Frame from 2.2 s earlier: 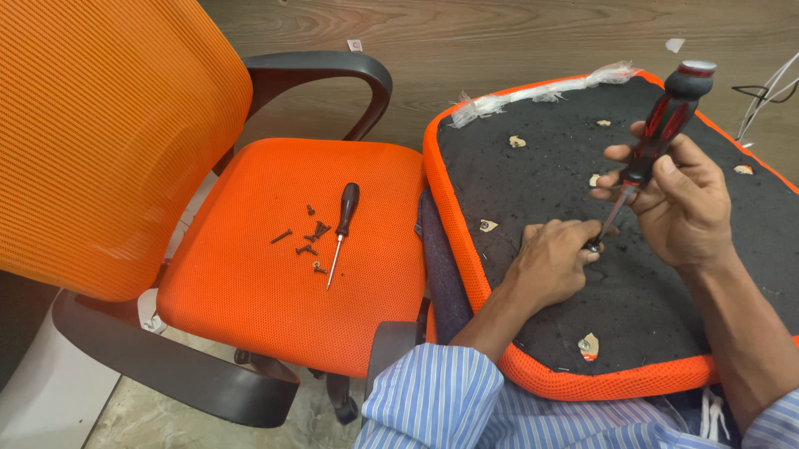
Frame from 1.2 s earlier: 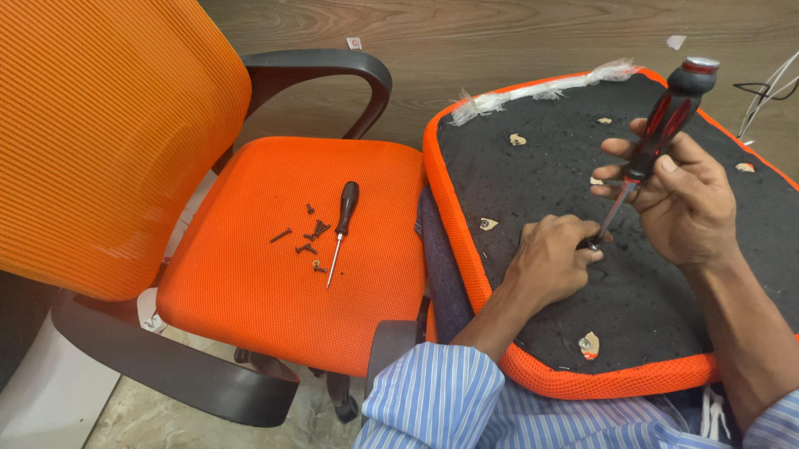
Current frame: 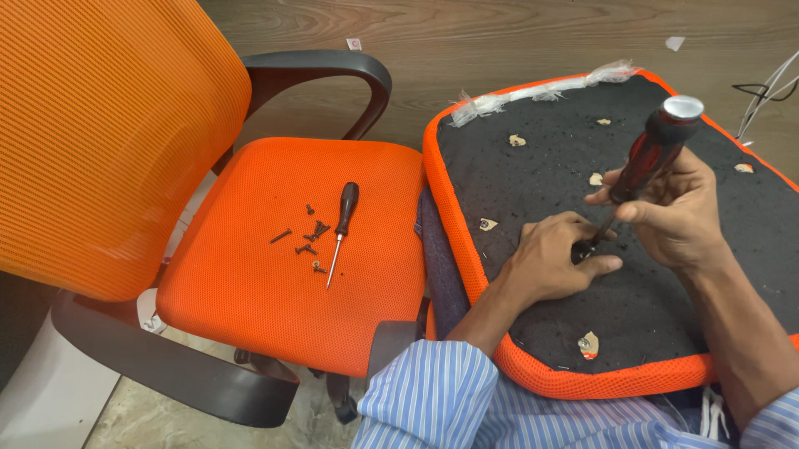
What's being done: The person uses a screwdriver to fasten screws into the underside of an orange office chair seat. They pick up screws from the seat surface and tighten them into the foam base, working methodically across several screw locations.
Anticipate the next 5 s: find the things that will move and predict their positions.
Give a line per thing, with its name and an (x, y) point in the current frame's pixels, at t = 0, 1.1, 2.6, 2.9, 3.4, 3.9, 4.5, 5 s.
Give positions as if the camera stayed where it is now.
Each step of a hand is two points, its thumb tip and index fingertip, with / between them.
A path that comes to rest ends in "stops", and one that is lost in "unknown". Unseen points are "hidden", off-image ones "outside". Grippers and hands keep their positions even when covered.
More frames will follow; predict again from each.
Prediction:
large red and black screwdriver: (643, 163) (631, 149) (658, 137) (642, 143) (664, 141) (654, 141) (669, 144) (635, 145)
left hand: (614, 266)/(605, 243) (610, 243)/(600, 231) (598, 251)/(598, 224) (590, 258)/(594, 237) (602, 250)/(596, 225) (601, 257)/(593, 231) (595, 249)/(602, 237) (606, 249)/(602, 233)
right hand: (621, 207)/(632, 165) (635, 178)/(619, 149) (641, 168)/(633, 139) (654, 158)/(636, 145) (640, 175)/(640, 156) (653, 170)/(637, 136) (687, 169)/(635, 127) (622, 186)/(622, 151)

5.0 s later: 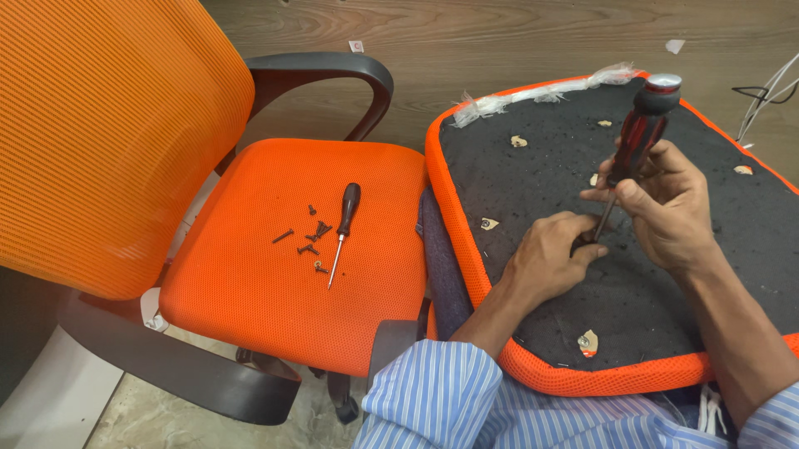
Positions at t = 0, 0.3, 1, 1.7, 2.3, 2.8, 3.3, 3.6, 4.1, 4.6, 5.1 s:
large red and black screwdriver: (634, 146) (665, 145) (657, 142) (649, 145) (658, 146) (659, 145) (660, 144) (659, 144) (640, 146) (649, 148) (645, 154)
right hand: (622, 187)/(621, 152) (682, 171)/(630, 130) (660, 172)/(626, 133) (662, 169)/(635, 139) (631, 178)/(641, 146) (636, 172)/(641, 146) (639, 171)/(641, 146) (637, 172)/(639, 144) (649, 171)/(633, 141) (644, 180)/(630, 146) (629, 187)/(640, 161)

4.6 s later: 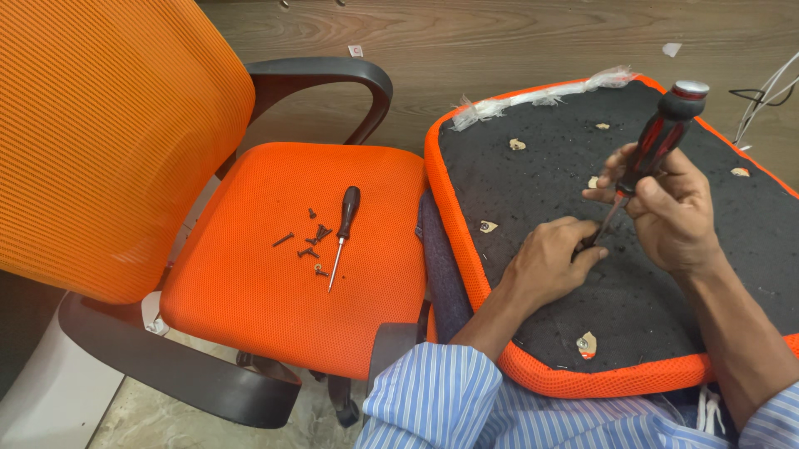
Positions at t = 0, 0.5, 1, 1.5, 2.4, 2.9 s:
right hand: (643, 183)/(629, 149) (628, 189)/(638, 164) (655, 177)/(631, 145) (639, 184)/(632, 154) (650, 175)/(628, 150) (656, 180)/(627, 149)

